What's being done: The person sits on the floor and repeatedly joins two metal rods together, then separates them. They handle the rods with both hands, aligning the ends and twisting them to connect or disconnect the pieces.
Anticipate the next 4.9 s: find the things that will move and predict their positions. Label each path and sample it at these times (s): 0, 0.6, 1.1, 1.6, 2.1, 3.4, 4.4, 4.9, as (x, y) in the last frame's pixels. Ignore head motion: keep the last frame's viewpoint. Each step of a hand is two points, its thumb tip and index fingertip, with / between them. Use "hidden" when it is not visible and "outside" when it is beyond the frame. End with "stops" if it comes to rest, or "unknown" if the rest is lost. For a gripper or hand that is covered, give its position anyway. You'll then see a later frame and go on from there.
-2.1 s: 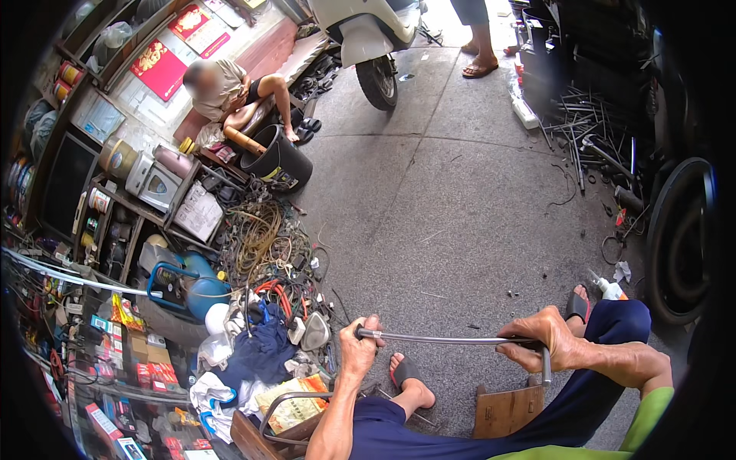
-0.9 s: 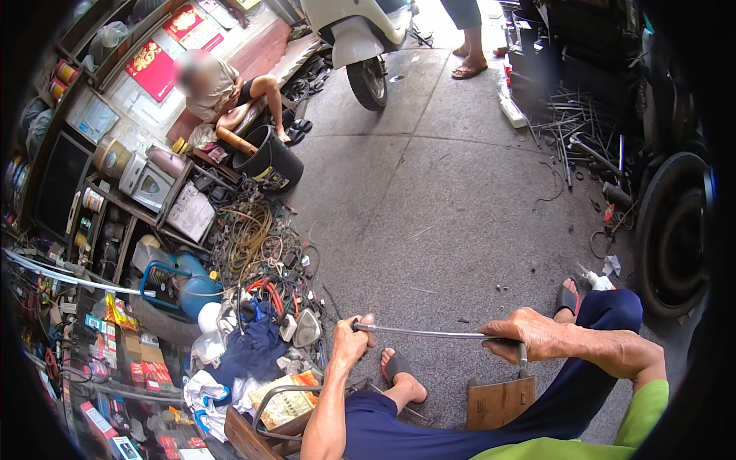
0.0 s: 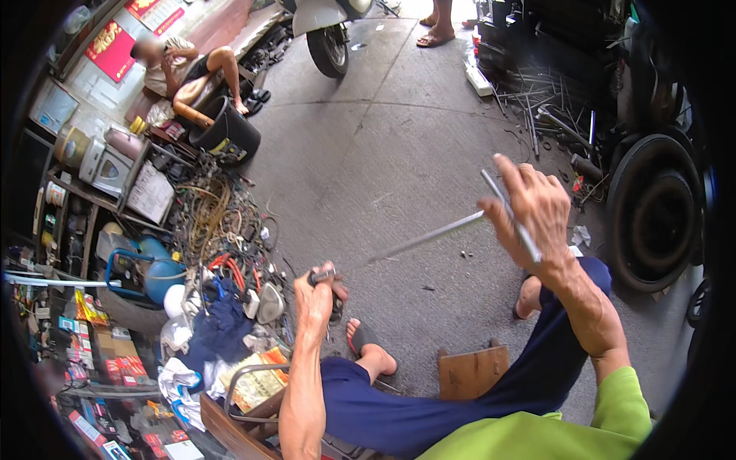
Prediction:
T-handle socket wrench: (443, 231) (440, 200) (479, 216) (489, 209) (470, 203) (459, 216) stops
round black horn with bracket: (333, 301) (361, 292) (384, 298) (405, 302) (399, 302) (392, 305) stops
small open-end spanner: hidden (366, 323) (376, 325) (390, 324) (388, 318) (378, 324) stops
left hand: (326, 263)/(339, 281) (347, 249)/(360, 264) (385, 256)/(393, 266) (409, 260)/(417, 275) (400, 258)/(409, 272) (393, 265)/(404, 278) (388, 264)/(399, 277) (386, 264)/(397, 277)
right hand: (475, 205)/(503, 166) (547, 139)/(500, 135) (548, 147)/(529, 158) (527, 172)/(501, 174) (496, 181)/(485, 171) (465, 194)/(480, 217) (465, 210)/(461, 204) (463, 212)/(453, 207)

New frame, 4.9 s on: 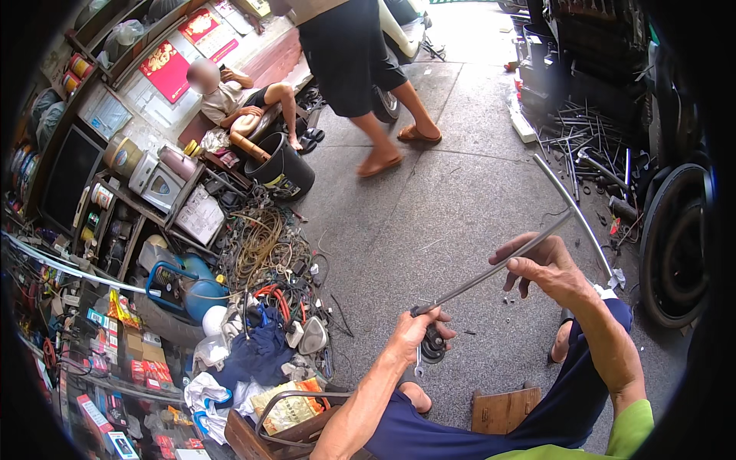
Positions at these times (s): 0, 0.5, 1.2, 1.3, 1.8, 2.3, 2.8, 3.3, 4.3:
T-handle socket wrench: (504, 263) (505, 265) (510, 267) (514, 271) (509, 255) (518, 262) (516, 257) (517, 259) (527, 276)
round black horn with bracket: (432, 344) (434, 344) (439, 344) (440, 344) (442, 342) (447, 348) (443, 346) (445, 350) (443, 353)
left hand: (436, 306)/(445, 319) (437, 304)/(447, 316) (444, 304)/(451, 316) (444, 305)/(452, 317) (447, 302)/(457, 316) (458, 310)/(467, 324) (454, 306)/(462, 321) (458, 311)/(464, 325) (463, 316)/(466, 330)
right hand: (510, 262)/(502, 257) (512, 265)/(504, 256) (510, 257)/(513, 262) (513, 255)/(518, 267) (522, 246)/(510, 234) (521, 256)/(519, 247) (524, 254)/(513, 239) (521, 250)/(519, 244) (609, 201)/(555, 270)

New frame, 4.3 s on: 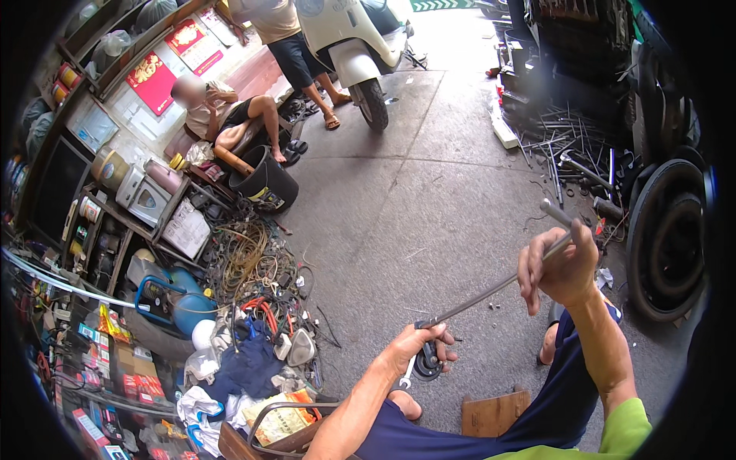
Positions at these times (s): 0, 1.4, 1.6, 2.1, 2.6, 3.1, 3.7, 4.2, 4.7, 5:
T-handle socket wrench: (503, 285) (492, 297) (491, 297) (491, 291) (462, 282) (442, 297) (454, 306) (455, 311) (446, 310) (434, 316)
round black horn with bracket: (427, 361) (413, 369) (413, 369) (412, 363) (384, 346) (372, 356) (369, 359) (369, 356) (353, 338) (357, 361)
small open-end spanner: (408, 373) (395, 383) (396, 383) (398, 380) hidden hidden hidden hidden hidden hidden
left hand: (444, 325)/(449, 338) (430, 335)/(434, 347) (430, 334)/(434, 348) (422, 327)/(429, 339) (381, 313)/(391, 319) (364, 321)/(379, 332) (365, 328)/(377, 340) (364, 323)/(371, 342) (361, 321)/(368, 338) (357, 324)/(367, 339)
right hand: (586, 207)/(532, 278) (569, 211)/(551, 282) (570, 211)/(551, 282) (572, 210)/(553, 275) (527, 237)/(495, 265) (520, 253)/(512, 262) (520, 243)/(500, 280) (527, 237)/(509, 284) (513, 246)/(497, 285) (503, 328)/(480, 298)

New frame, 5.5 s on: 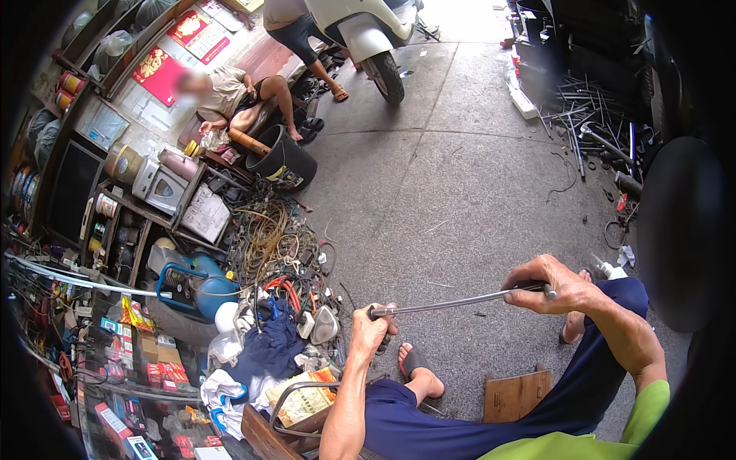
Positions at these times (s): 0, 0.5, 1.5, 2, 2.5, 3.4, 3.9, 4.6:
T-handle socket wrench: (466, 301) (467, 302) (464, 301) (466, 300) (463, 301) (458, 296) (448, 311) (454, 319)
round black horn with bracket: (383, 338) (386, 339) (380, 331) (367, 314) (361, 310) (351, 314) (340, 320) (344, 318)
left hand: (393, 306)/(393, 319) (393, 307)/(395, 319) (386, 302)/(390, 320) (377, 295)/(383, 312) (376, 294)/(380, 309) (369, 293)/(367, 283) (352, 293)/(348, 281) (363, 292)/(358, 291)
right hand: (510, 301)/(508, 294) (510, 299)/(510, 294) (511, 300)/(512, 295) (515, 302)/(510, 297) (509, 304)/(506, 296) (523, 278)/(522, 279) (512, 293)/(509, 312) (512, 307)/(503, 329)

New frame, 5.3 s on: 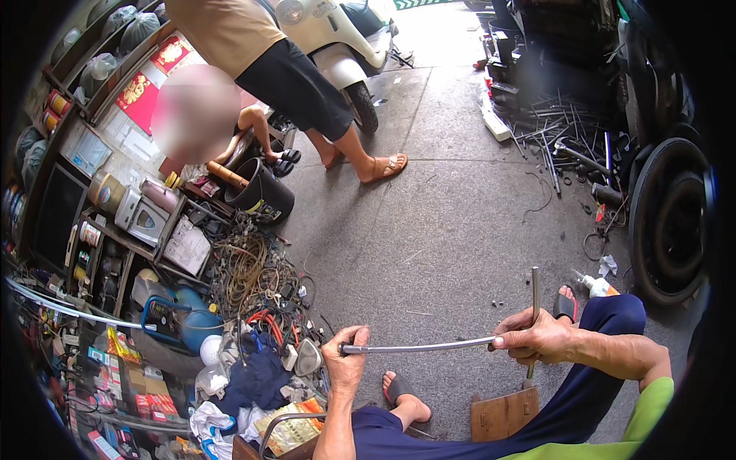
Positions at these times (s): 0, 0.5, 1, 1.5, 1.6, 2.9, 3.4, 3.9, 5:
T-handle socket wrench: (449, 345) (451, 353) (465, 343) (481, 337) (480, 341) (460, 276) (434, 326) (437, 327) (448, 353)
round black horn with bracket: (344, 350) (371, 368) (363, 377) (400, 437) (392, 449) (362, 338) (334, 340) (336, 345) (346, 351)
left hand: (365, 329)/(364, 329) (383, 351)/(384, 361) (360, 349)/(372, 357) (395, 411)/(397, 413) (383, 422)/(387, 422) (358, 308)/(366, 306) (346, 318)/(351, 312) (352, 324)/(357, 321) (371, 342)/(370, 344)
right hand: (496, 342)/(493, 350) (491, 360)/(494, 345) (491, 323)/(502, 334) (496, 323)/(511, 336) (492, 329)/(510, 340) (541, 228)/(519, 271) (509, 257)/(502, 306) (507, 262)/(499, 309) (496, 360)/(483, 346)

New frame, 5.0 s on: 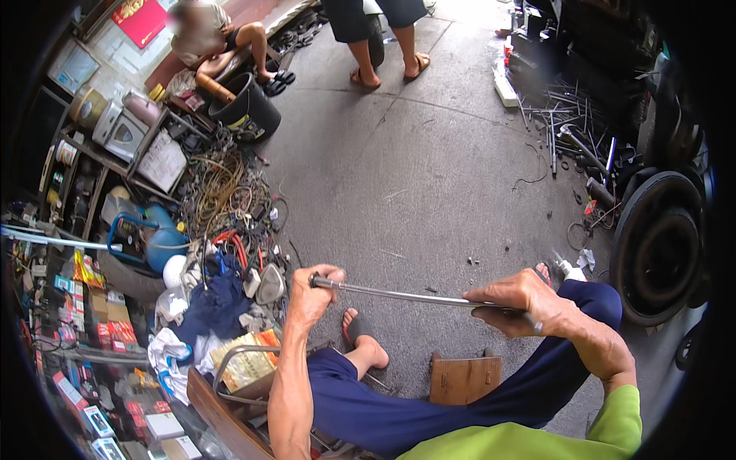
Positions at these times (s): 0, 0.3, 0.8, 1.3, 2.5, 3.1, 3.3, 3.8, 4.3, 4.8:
T-handle socket wrench: (431, 299) (420, 298) (441, 270) (479, 258) (512, 247) (524, 262) (509, 269) (442, 276) (418, 268) (409, 287)
round black horn with bracket: (315, 282) (311, 284) (342, 305) (385, 330) (411, 358) (414, 360) (410, 354) (314, 279) (298, 276) (314, 299)
small open-end spanner: hidden hidden hidden (363, 340) (388, 364) (392, 367) (393, 365) hidden hidden hidden
left hand: (344, 274)/(342, 277) (340, 266)/(339, 266) (350, 265)/(359, 272) (403, 291)/(408, 304) (440, 325)/(443, 334) (441, 328)/(445, 335) (433, 319)/(437, 326) (335, 259)/(337, 258) (315, 251)/(317, 248) (316, 260)/(324, 270)
right hand: (481, 317)/(470, 298) (482, 296)/(477, 308) (552, 238)/(466, 260) (499, 256)/(483, 241) (489, 270)/(479, 261) (611, 195)/(533, 157) (588, 183)/(531, 224) (515, 260)/(482, 277) (492, 258)/(504, 211) (487, 330)/(459, 266)

